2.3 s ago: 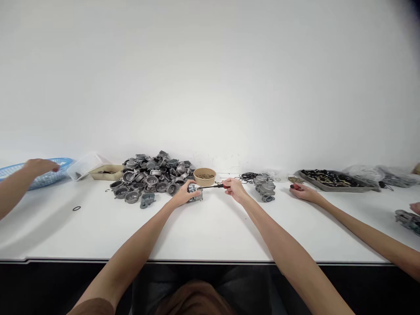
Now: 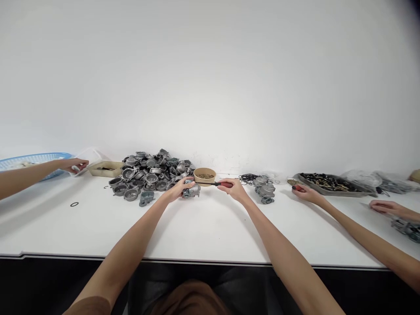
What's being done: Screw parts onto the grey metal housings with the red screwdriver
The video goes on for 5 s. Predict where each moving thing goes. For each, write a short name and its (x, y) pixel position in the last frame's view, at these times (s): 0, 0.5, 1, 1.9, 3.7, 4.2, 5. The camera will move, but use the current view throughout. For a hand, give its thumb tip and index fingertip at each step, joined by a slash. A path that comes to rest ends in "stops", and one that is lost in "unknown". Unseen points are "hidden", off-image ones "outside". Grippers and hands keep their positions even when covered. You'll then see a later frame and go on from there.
red-handled screwdriver: (217, 184) (217, 193) (216, 188) (216, 192) stops
grey metal housing with cover: (191, 189) (190, 185) (190, 192) (190, 188) (197, 185) (203, 185) (249, 186)
left hand: (196, 182)/(195, 179) (196, 193)/(197, 176) (195, 186)/(195, 180) (196, 193)/(195, 170) (203, 185)/(198, 177) (206, 188)/(203, 172) (202, 196)/(205, 194)
right hand: (218, 187)/(218, 185) (218, 192)/(219, 199) (218, 190)/(218, 193) (218, 192)/(220, 200) (210, 188)/(213, 184) (205, 190)/(208, 181) unknown

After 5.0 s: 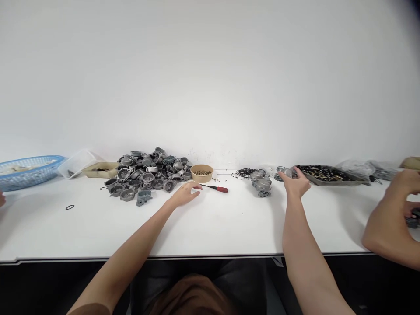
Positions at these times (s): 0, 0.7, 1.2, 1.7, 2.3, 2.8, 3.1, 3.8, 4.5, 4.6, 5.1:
grey metal housing with cover: (246, 180) (276, 179) (274, 179) stops
left hand: (199, 192)/(202, 190) (199, 197)/(202, 194) (199, 198)/(202, 194) (199, 198)/(202, 194) (199, 199)/(202, 196) (201, 201)/(206, 201) (203, 203)/(209, 206) (203, 202)/(210, 203) (187, 188)/(192, 189) (185, 188)/(191, 190) (172, 176)/(170, 177)

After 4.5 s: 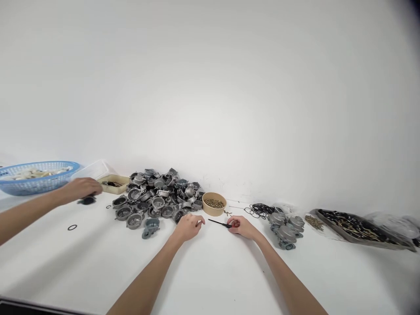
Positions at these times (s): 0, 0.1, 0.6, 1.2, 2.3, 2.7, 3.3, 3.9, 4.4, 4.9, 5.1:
red-handled screwdriver: (226, 225) (226, 224) (227, 224) (226, 227) (236, 239) stops
grey metal bowl cover: hidden hidden (180, 205) (190, 211) hidden hidden (200, 227) stops
small brass screw: hidden hidden hidden hidden hidden hidden (219, 198) (209, 230) stops
left hand: (198, 222)/(203, 224) (196, 221)/(201, 224) (184, 204)/(181, 205) (193, 214)/(192, 212) unknown
right hand: (231, 229)/(228, 225) (231, 229)/(228, 224) (229, 228)/(225, 224) (229, 218)/(227, 216) (217, 202)/(217, 204) (217, 201)/(213, 204) (219, 195)/(218, 196) (208, 229)/(210, 228) stops

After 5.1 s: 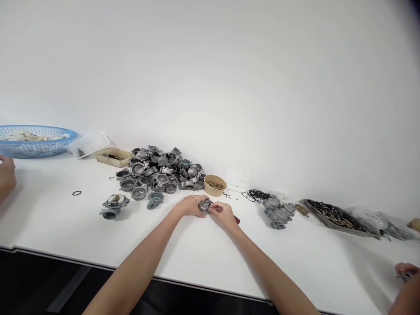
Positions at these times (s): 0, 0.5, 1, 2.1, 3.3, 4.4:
grey metal bowl cover: (205, 206) (205, 205) (205, 204) (203, 210) (208, 205) (214, 204)
grey metal housing with white float: (114, 207) (114, 207) (114, 207) (114, 207) (114, 207) (130, 187)
blue-grey metal bowl cover: hidden hidden hidden (117, 197) (117, 197) (130, 183)
left hand: (204, 217)/(209, 200) (204, 218)/(208, 200) (206, 213)/(210, 200) (201, 204)/(200, 202) (203, 198)/(205, 199) (142, 183)/(135, 171)

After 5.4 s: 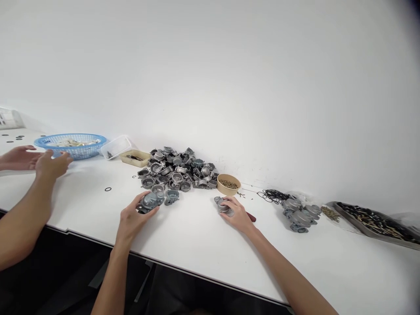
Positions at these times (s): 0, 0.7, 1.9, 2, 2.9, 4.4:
grey metal bowl cover: (223, 206) (225, 206) (219, 202) (218, 202) (211, 199) (201, 213)
grey metal housing with white float: (150, 205) (198, 229) (198, 225) stops
blue-grey metal bowl cover: (152, 199) (200, 223) (206, 212) (206, 202) (193, 198) (193, 198)
left hand: (158, 205)/(150, 192) (203, 237)/(202, 212) (204, 235)/(201, 210) (204, 235)/(201, 212) (203, 235)/(202, 214) (203, 233)/(200, 219)
right hand: (223, 212)/(221, 206) (221, 213)/(221, 206) (209, 223)/(210, 213) (207, 210)/(210, 202) (202, 199)/(200, 193) (197, 218)/(194, 207)

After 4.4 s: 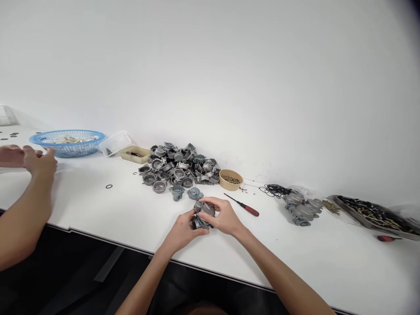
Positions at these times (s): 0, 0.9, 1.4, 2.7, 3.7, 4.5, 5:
red-handled screwdriver: (243, 206) (243, 206) (247, 204) (238, 201) (240, 204) (234, 202) (231, 203)
grey metal bowl cover: (206, 209) (207, 213) (206, 211) (208, 216) stops
left hand: (208, 229)/(203, 215) (197, 217)/(202, 205) (205, 220)/(204, 203) (205, 224)/(206, 209) (211, 229)/(210, 214) stops
right hand: (201, 214)/(198, 203) (220, 214)/(215, 210) (254, 210)/(250, 208) (229, 181)/(230, 184) (228, 189)/(220, 184) (223, 194)/(216, 179) (224, 194)/(214, 180)

